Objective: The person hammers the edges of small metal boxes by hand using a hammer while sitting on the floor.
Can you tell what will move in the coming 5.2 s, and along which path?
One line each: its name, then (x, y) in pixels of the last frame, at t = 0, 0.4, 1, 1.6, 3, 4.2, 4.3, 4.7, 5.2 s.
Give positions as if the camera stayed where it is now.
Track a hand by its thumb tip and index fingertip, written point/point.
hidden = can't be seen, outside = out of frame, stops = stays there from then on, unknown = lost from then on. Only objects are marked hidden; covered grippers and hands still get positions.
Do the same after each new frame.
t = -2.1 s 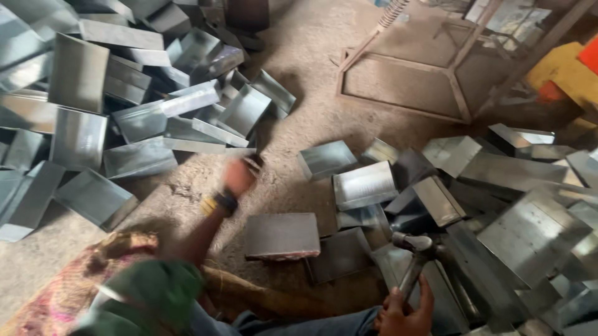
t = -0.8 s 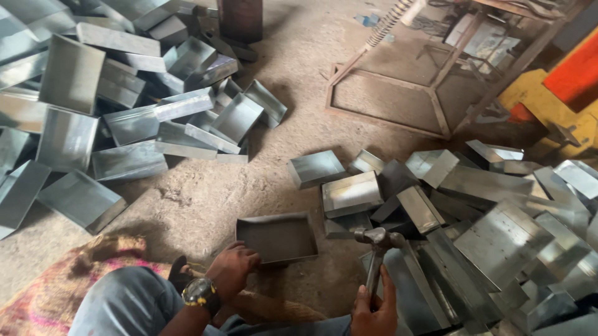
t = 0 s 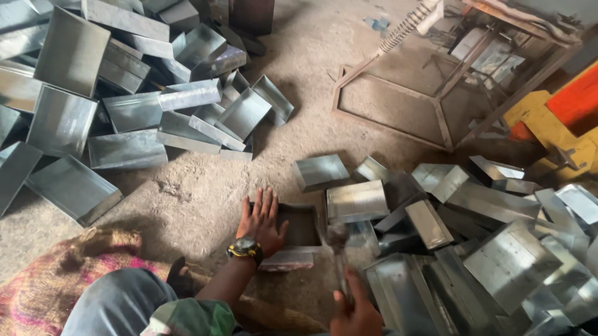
ball-peen hammer: (340, 259) (333, 256) (336, 243) (348, 251) (336, 248) (347, 234) (343, 235) (353, 249) (398, 235)
dark grey sheet-metal box: (288, 226) (287, 227) (290, 240) (291, 245) (287, 216) (290, 235) (290, 236) (278, 229) (287, 231)
left hand: (288, 221)/(274, 191) (287, 222)/(275, 193) (282, 247)/(277, 209) (278, 226)/(273, 220) (298, 218)/(292, 186) (297, 245)/(295, 204) (297, 245)/(294, 204) (272, 207)/(279, 199) (284, 237)/(283, 213)
right hand: (339, 288)/(349, 270) (330, 285)/(339, 263) (333, 264)/(342, 250) (343, 279)/(355, 266) (333, 277)/(345, 260) (345, 267)/(355, 247) (341, 259)/(349, 241) (347, 273)/(360, 256) (377, 280)/(402, 256)

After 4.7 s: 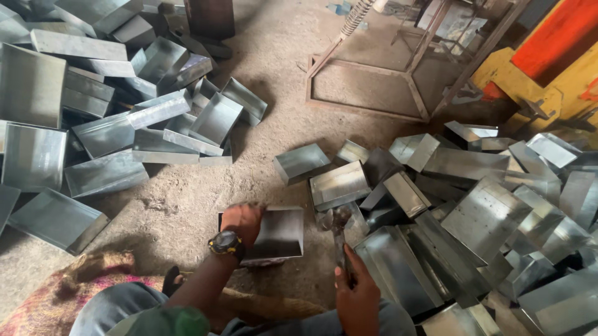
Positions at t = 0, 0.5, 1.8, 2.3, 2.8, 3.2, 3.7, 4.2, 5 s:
ball-peen hammer: (339, 241) (371, 220) (298, 244) (315, 236) (350, 239) (336, 235) (343, 220) (302, 223) (328, 222)
dark grey sheet-metal box: (265, 234) (270, 236) (268, 239) (269, 238) (278, 241) (271, 232) (268, 235) (284, 239) (249, 243)
left hand: (257, 214)/(263, 204) (270, 242)/(267, 218) (240, 248)/(240, 239) (243, 238)/(243, 231) (270, 236)/(266, 209) (238, 234)/(219, 220) (243, 240)/(219, 211) (262, 261)/(251, 246) (243, 236)/(242, 227)
right hand: (337, 266)/(348, 247) (357, 268)/(378, 241) (308, 286)/(320, 254) (323, 276)/(330, 249) (350, 275)/(362, 259) (338, 271)/(350, 252) (346, 266)/(364, 243) (308, 273)/(327, 243) (326, 265)/(335, 238)

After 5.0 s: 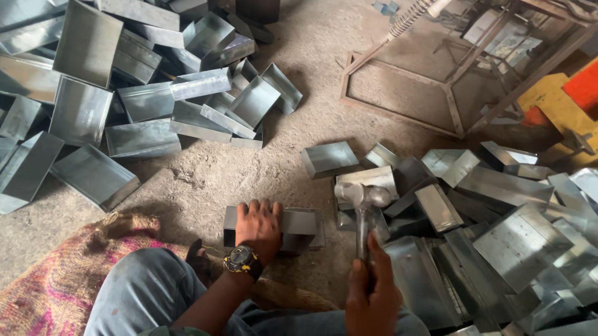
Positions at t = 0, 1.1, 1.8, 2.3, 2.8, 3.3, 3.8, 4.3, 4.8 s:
ball-peen hammer: (363, 222) (384, 233) (337, 237) (371, 239) (342, 272) (341, 273) (318, 281) (326, 275) (343, 260)
dark grey sheet-metal box: (278, 229) (297, 279) (291, 254) (297, 223) (293, 247) outside hidden hidden hidden
bluish sheet-metal box: (330, 158) (330, 158) (330, 158) (330, 158) (330, 158) (330, 158) (330, 158) (309, 177) (299, 231)
left hand: (273, 221)/(273, 211) (290, 255)/(307, 280) (276, 238)/(295, 249) (272, 237)/(269, 223) (285, 251)/(275, 245) outside (334, 199)/(328, 173) (300, 192)/(298, 186) (297, 235)/(286, 212)
right hand: (356, 264)/(368, 239) (371, 283)/(394, 259) (339, 270)/(344, 248) (365, 275)/(385, 254) (344, 281)/(353, 273) (340, 277)/(345, 275) (334, 284)/(338, 284) (321, 286)/(323, 289) (331, 279)/(332, 285)

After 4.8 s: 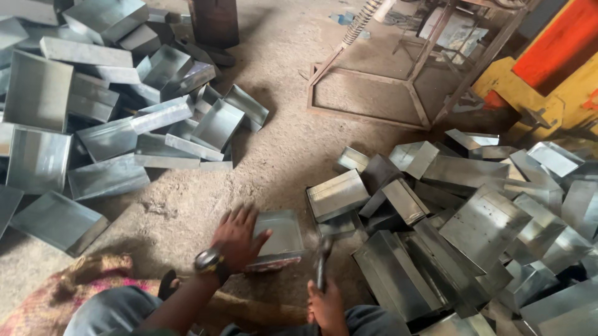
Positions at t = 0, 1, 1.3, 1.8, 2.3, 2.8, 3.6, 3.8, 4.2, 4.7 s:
ball-peen hammer: (322, 262) (334, 245) (360, 237) (310, 248) (320, 243) (356, 218) (344, 241) (365, 239) (392, 226) (341, 245)
bluish sheet-metal box: (271, 236) (271, 215) (275, 239) (269, 221) (268, 227) (272, 231) (274, 237) (282, 242) (284, 217) (280, 217)
left hand: (271, 240)/(259, 218) (277, 208)/(259, 184) (281, 219)/(263, 190) (288, 225)/(285, 225) (222, 210)/(195, 175) (288, 244)/(274, 200) (288, 235)/(277, 206) (275, 220)/(270, 205) (289, 230)/(271, 189) (285, 231)/(268, 191)
right hand: (310, 282)/(313, 288) (341, 272)/(344, 296) (363, 277)/(355, 297) (318, 271)/(318, 295) (323, 273)/(320, 294) (343, 256)/(337, 267) (344, 270)/(344, 290) (363, 272)/(357, 289) (376, 280)/(365, 280) (341, 285)/(338, 301)

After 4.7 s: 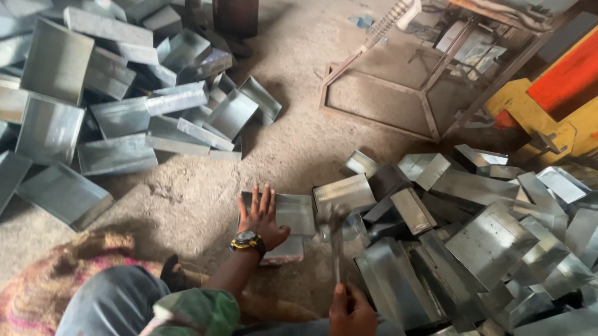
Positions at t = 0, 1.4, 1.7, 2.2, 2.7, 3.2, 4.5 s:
ball-peen hammer: (336, 243) (322, 236) (378, 228) (263, 237) (253, 239) (268, 243) (328, 237)
bluish sheet-metal box: (278, 215) (267, 236) (268, 235) (288, 237) (290, 238) (291, 233) (255, 229)
left hand: (283, 228)/(268, 189) (260, 241)/(263, 213) (229, 246)/(224, 219) (236, 248)/(231, 226) (239, 250)/(235, 229) (243, 248)/(229, 225) (300, 232)/(285, 197)
right hand: (335, 282)/(332, 297) (332, 266)/(328, 278) (358, 285)/(354, 277) (270, 286)/(282, 271) (271, 279)/(284, 250) (277, 297)/(287, 267) (328, 284)/(342, 266)

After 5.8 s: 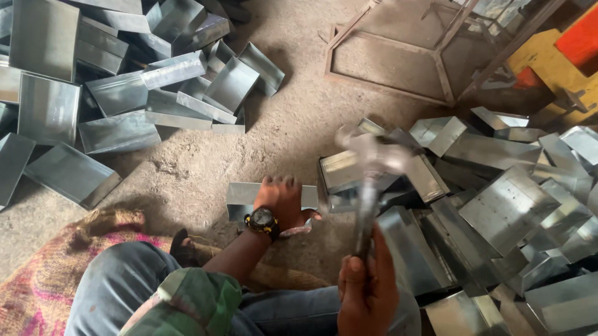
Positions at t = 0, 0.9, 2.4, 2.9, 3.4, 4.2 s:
ball-peen hammer: (368, 191) (319, 207) (325, 213) (371, 234) (323, 244) (326, 247)
bluish sheet-metal box: (271, 202) (284, 210) (287, 212) outside hidden hidden
shiny silver sheet-metal box: (344, 172) (344, 172) (344, 172) (344, 172) (365, 161) (353, 182)
left hand: (320, 220)/(292, 190) (248, 217)/(241, 181) (258, 223)/(250, 219) (150, 39)/(161, 41) (343, 185)/(336, 167) (325, 185)/(320, 186)
right hand: (351, 260)/(371, 234) (316, 265)/(332, 238) (332, 253)/(342, 239) (364, 263)/(374, 257) (327, 280)/(336, 269) (326, 274)/(341, 258)

